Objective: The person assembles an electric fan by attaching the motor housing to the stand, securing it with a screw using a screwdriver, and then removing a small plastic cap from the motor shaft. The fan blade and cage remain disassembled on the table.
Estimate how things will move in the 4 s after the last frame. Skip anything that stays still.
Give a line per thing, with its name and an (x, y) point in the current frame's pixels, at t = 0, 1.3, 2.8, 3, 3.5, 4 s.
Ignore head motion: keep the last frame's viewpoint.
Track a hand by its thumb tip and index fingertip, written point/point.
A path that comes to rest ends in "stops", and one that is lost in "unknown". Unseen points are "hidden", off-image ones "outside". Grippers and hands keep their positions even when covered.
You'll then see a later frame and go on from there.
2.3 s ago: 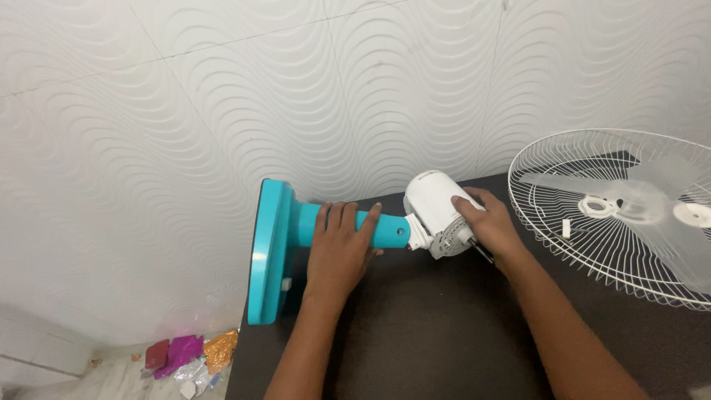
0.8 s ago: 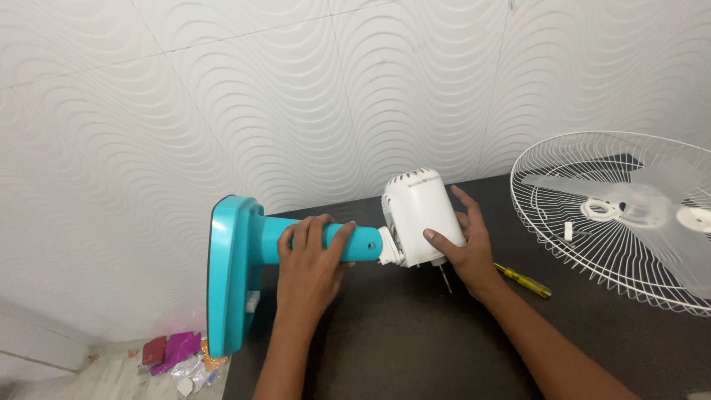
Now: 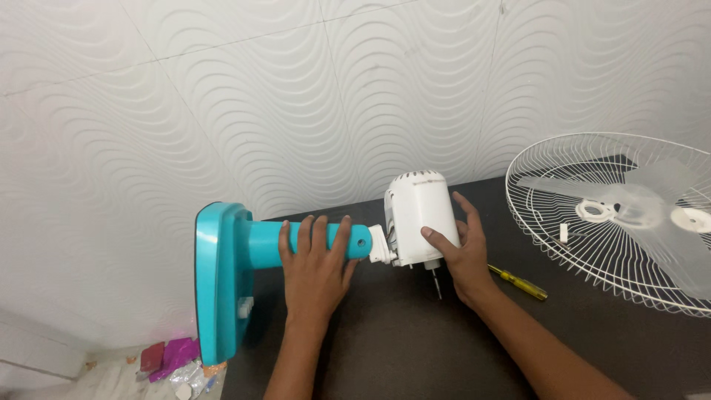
left hand: (356, 257)/(345, 218) (360, 264)/(358, 224) (367, 261)/(364, 216) (369, 259)/(367, 216) (375, 263)/(373, 226) (375, 271)/(374, 232)
right hand: (424, 231)/(455, 196) (423, 235)/(447, 198) (437, 234)/(453, 209) stops

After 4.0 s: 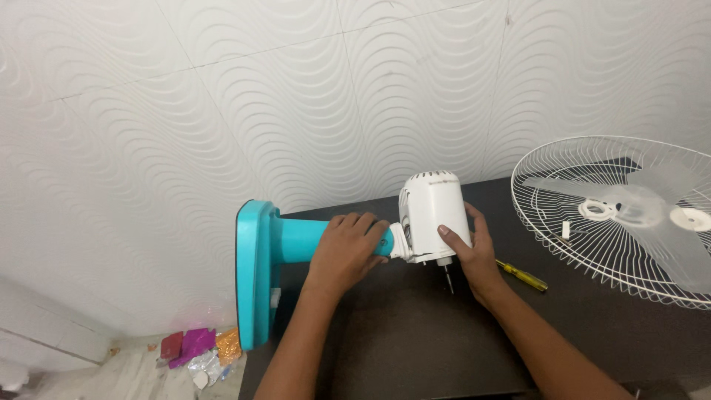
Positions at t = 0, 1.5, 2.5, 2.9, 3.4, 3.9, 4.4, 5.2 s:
teal fan stand: (282, 244) (280, 249) (278, 248) (279, 247) (279, 248) (279, 249) (281, 252) (285, 267)
right hand: (441, 228)/(462, 207) (431, 223)/(456, 209) (524, 198)/(530, 195) (565, 241)/(569, 233) (545, 218)/(556, 213) (399, 258)/(397, 249) (384, 257)/(388, 255) (383, 255)/(387, 250)

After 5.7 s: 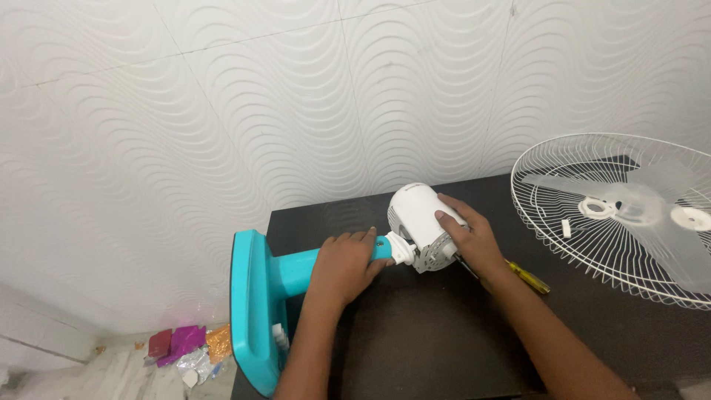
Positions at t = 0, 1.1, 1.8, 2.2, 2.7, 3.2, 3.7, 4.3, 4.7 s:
teal fan stand: (278, 281) (281, 281) (281, 268) stops
small metal nut: hidden hidden hidden hidden hidden hidden hidden (490, 284) (422, 297)
left hand: (388, 265)/(371, 230) (374, 259)/(374, 236) (366, 241)/(372, 227) (368, 252)/(375, 227) (537, 330)/(542, 315) (544, 244)/(527, 235) (520, 241)/(521, 240) (489, 286)/(478, 267) (421, 298)/(408, 281)
right hand: (438, 215)/(437, 199) (439, 219)/(444, 201) (507, 194)/(509, 181) (551, 265)/(559, 231) (595, 290)/(609, 282) (607, 288)/(615, 278) (604, 290)/(610, 277) (503, 308)/(505, 278) (426, 307)/(426, 292)

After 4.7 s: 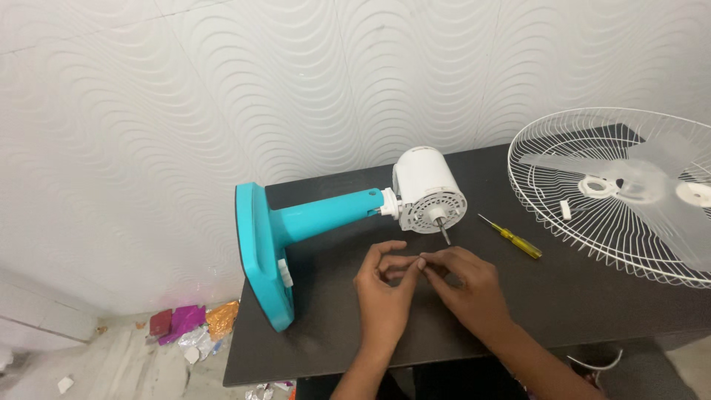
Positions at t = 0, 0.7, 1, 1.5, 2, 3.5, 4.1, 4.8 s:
white fan motor housing: (428, 190) (428, 190) (428, 190) (428, 190) (448, 202) (472, 200) stops
small metal nut: (421, 260) hidden hidden hidden (433, 98) (417, 227) (406, 226) (403, 228)
left hand: (419, 261)/(407, 245) (364, 206)/(369, 190) (365, 203)/(369, 187) (367, 205)/(372, 187) (388, 225)/(386, 197) (394, 232)/(395, 201) (394, 238)/(395, 207) (395, 238)/(397, 208)
right hand: (425, 270)/(424, 255) (376, 231)/(369, 231) (395, 260)/(395, 250) (416, 246)/(416, 236) (435, 107)/(437, 106) (419, 233)/(420, 222) (411, 229)/(412, 225) (413, 230)/(411, 225)

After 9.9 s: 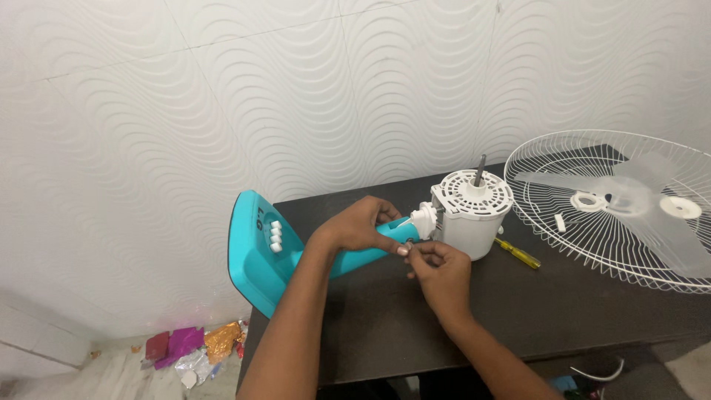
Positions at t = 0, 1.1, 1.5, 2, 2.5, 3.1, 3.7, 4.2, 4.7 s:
teal fan stand: (293, 259) (293, 260) (293, 258) (293, 260) (290, 259) (293, 261) (295, 259) (293, 239) (293, 241)
white fan motor housing: (472, 213) (472, 213) (472, 213) (472, 213) (472, 213) (472, 213) (453, 208) (432, 196) (424, 192)
left hand: (400, 256)/(400, 225) (397, 258)/(396, 224) (398, 259)/(397, 228) (399, 257)/(395, 223) (397, 257)/(396, 227) (396, 262)/(392, 228) (395, 251)/(387, 221) (374, 211)/(376, 202) (376, 218)/(377, 205)
right hand: (405, 248)/(407, 248) (408, 244)/(404, 248) (411, 254)/(409, 243) (408, 246)/(409, 242) (408, 258)/(409, 247) (404, 255)/(409, 249) (457, 173)/(461, 173) (441, 225)/(434, 216) (446, 224)/(444, 217)

